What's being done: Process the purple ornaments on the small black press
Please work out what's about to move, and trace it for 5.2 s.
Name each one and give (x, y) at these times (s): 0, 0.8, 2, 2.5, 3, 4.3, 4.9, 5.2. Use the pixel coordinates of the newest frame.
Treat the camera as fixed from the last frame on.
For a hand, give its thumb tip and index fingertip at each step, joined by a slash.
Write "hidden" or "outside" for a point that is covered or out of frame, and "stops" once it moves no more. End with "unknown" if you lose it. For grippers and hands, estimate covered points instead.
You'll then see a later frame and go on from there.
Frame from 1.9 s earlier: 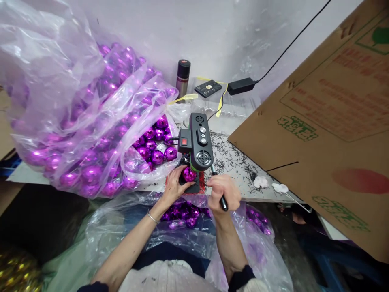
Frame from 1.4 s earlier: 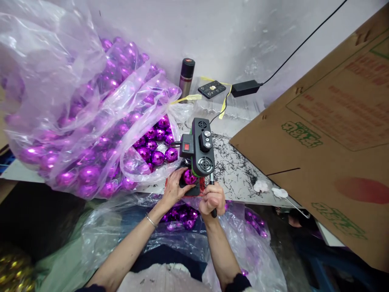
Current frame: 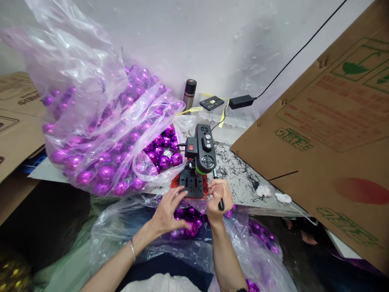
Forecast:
black press lever handle: (221, 204) (226, 201) (219, 206) (216, 207) (215, 205) (220, 202) (230, 195) (230, 195)
shiny purple ball ornament: (176, 159) (168, 166) (193, 179) (193, 180) (194, 179) hidden hidden hidden
shiny purple ball ornament: (164, 162) (164, 162) (164, 162) (164, 162) (164, 162) (168, 161) (179, 175) (189, 180)
left hand: (190, 214)/(186, 190) (173, 170)/(166, 159) (196, 186)/(190, 172) (196, 186)/(190, 172) (197, 185)/(191, 171) (177, 162)/(171, 154) (178, 173)/(177, 166) (191, 184)/(185, 173)
right hand: (218, 185)/(208, 196) (222, 181)/(211, 193) (218, 189)/(207, 196) (216, 194)/(204, 198) (215, 193)/(205, 196) (217, 185)/(207, 195) (223, 175)/(214, 190) (224, 174)/(215, 188)

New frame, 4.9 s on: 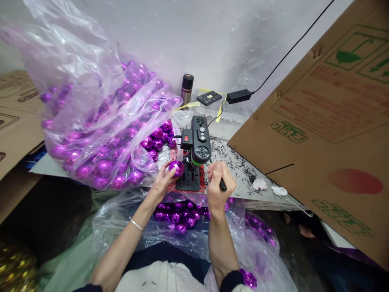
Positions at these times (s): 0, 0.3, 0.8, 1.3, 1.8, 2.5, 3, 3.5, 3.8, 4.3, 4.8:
black press lever handle: (222, 185) (222, 185) (222, 186) (222, 187) (222, 188) (216, 193) (211, 197) (210, 198) (211, 197) (223, 187) (215, 193)
shiny purple ball ornament: (176, 169) (186, 174) (188, 171) (191, 170) (189, 172) (191, 173) (192, 173) (192, 174) (192, 174) (190, 182) hidden
left hand: (175, 167)/(174, 161) (188, 178)/(183, 167) (190, 176)/(185, 165) (192, 177)/(188, 165) (190, 179)/(187, 165) (192, 179)/(188, 167) (192, 180)/(188, 167) (192, 180)/(189, 167) (193, 180)/(189, 168) (191, 193)/(189, 176) (153, 141)/(147, 135)
right hand: (217, 165)/(208, 181) (217, 165)/(208, 179) (217, 166)/(208, 180) (218, 167)/(208, 181) (218, 168)/(208, 182) (213, 175)/(203, 185) (210, 183)/(200, 189) (210, 184)/(200, 189) (210, 185)/(200, 190) (218, 167)/(209, 183) (214, 175)/(203, 186)

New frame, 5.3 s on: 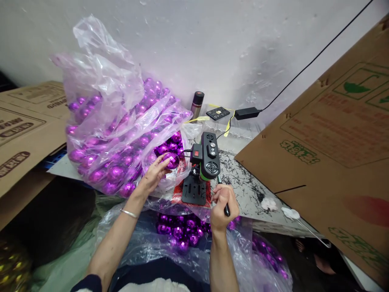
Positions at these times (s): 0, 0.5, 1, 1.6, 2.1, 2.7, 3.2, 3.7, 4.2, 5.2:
black press lever handle: (226, 209) (233, 203) (233, 203) (230, 207) (218, 214) (218, 214) (215, 211) (225, 210) (223, 209) (230, 206)
shiny purple ball ornament: (171, 161) (185, 185) (190, 182) (196, 186) (197, 188) (198, 187) (198, 184) (191, 204) hidden hidden
shiny purple ball ornament: hidden (173, 159) (173, 159) (173, 159) (173, 159) (173, 159) (173, 159) (173, 159) (171, 158) (194, 184)
left hand: (170, 159)/(171, 154) (186, 183)/(182, 177) (194, 186)/(188, 177) (197, 192)/(193, 181) (198, 194)/(194, 182) (198, 193)/(195, 182) (198, 192)/(196, 180) (189, 213)/(190, 202) (180, 160)/(175, 155) (197, 190)/(193, 177)
right hand: (224, 189)/(213, 201) (229, 181)/(218, 197) (228, 181)/(218, 196) (225, 186)/(214, 198) (218, 199)/(208, 204) (217, 200)/(208, 204) (218, 199)/(207, 203) (224, 191)/(212, 200) (223, 192)/(211, 200) (227, 186)/(214, 198)

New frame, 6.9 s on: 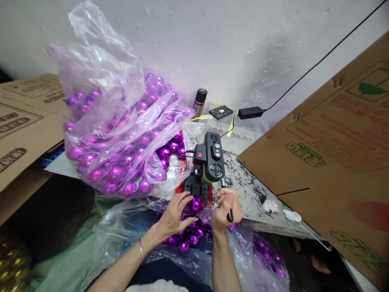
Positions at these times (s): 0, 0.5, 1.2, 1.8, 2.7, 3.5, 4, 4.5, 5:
black press lever handle: (230, 215) (226, 214) (237, 210) (234, 213) (221, 217) (234, 211) (226, 215) (227, 213) (234, 210)
shiny purple ball ornament: (163, 163) (164, 161) (188, 184) (199, 186) (199, 187) (196, 196) hidden hidden hidden
shiny purple ball ornament: hidden hidden (165, 152) (165, 152) (165, 152) (165, 152) (163, 151) (169, 152) (186, 182)
left hand: (193, 210)/(193, 194) (173, 163)/(164, 162) (188, 185)/(184, 177) (199, 192)/(194, 179) (200, 192)/(195, 180) (195, 204)/(196, 190) (168, 149)/(165, 147) (174, 153)/(169, 143) (191, 186)/(185, 176)
right hand: (228, 194)/(216, 204) (226, 196)/(214, 206) (233, 187)/(220, 200) (230, 191)/(218, 201) (222, 203)/(209, 206) (231, 191)/(218, 203) (225, 195)/(213, 205) (225, 194)/(214, 204) (229, 188)/(218, 198)

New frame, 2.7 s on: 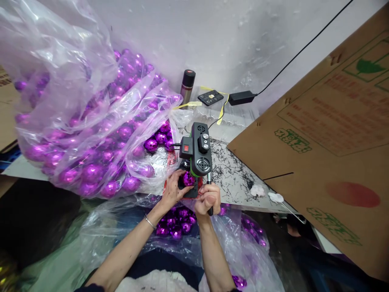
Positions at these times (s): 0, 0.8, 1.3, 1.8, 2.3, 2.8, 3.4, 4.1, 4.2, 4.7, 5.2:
black press lever handle: (210, 210) (222, 205) (214, 209) (215, 207) (222, 204) (221, 207) (211, 210) (210, 209) (209, 209) (210, 208) (213, 206)
shiny purple ball ornament: (189, 179) (186, 189) hidden hidden hidden hidden hidden hidden hidden hidden hidden
shiny purple ball ornament: (151, 145) (151, 145) (149, 144) (154, 145) (175, 176) (186, 176) (188, 178) (189, 178) (189, 178) (189, 176) hidden
left hand: (190, 184)/(185, 173) (186, 196)/(186, 183) (154, 142)/(151, 140) (160, 146)/(153, 135) (180, 179)/(174, 169) (189, 183)/(184, 170) (191, 183)/(186, 171) (192, 183)/(187, 171) (191, 183)/(187, 171) (192, 182)/(187, 169) (173, 184)/(175, 173)
right hand: (211, 196)/(198, 199) (219, 185)/(207, 197) (213, 189)/(202, 200) (214, 188)/(202, 198) (217, 182)/(206, 193) (216, 186)/(205, 193) (211, 195)/(198, 200) (211, 197)/(198, 199) (211, 196)/(198, 199) (212, 194)/(201, 199) (213, 189)/(202, 199)

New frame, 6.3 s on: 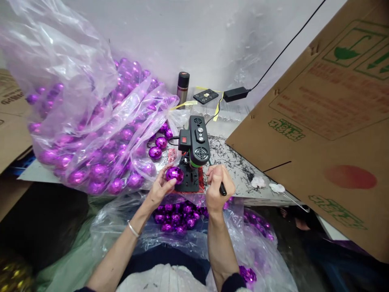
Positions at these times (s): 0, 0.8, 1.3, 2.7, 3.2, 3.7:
black press lever handle: (222, 189) (220, 192) (219, 194) (205, 198) (215, 196) (213, 196)
shiny purple ball ornament: (174, 175) (188, 175) (189, 173) (189, 173) (188, 198) hidden
left hand: (175, 178)/(173, 165) (192, 182)/(187, 168) (193, 178)/(187, 167) (192, 176)/(188, 166) (186, 197)/(182, 181) (170, 146)/(164, 150)
right hand: (217, 168)/(208, 184) (215, 173)/(205, 184) (215, 175)/(204, 186) (208, 186)/(198, 191) (213, 179)/(202, 189) (211, 180)/(201, 190)

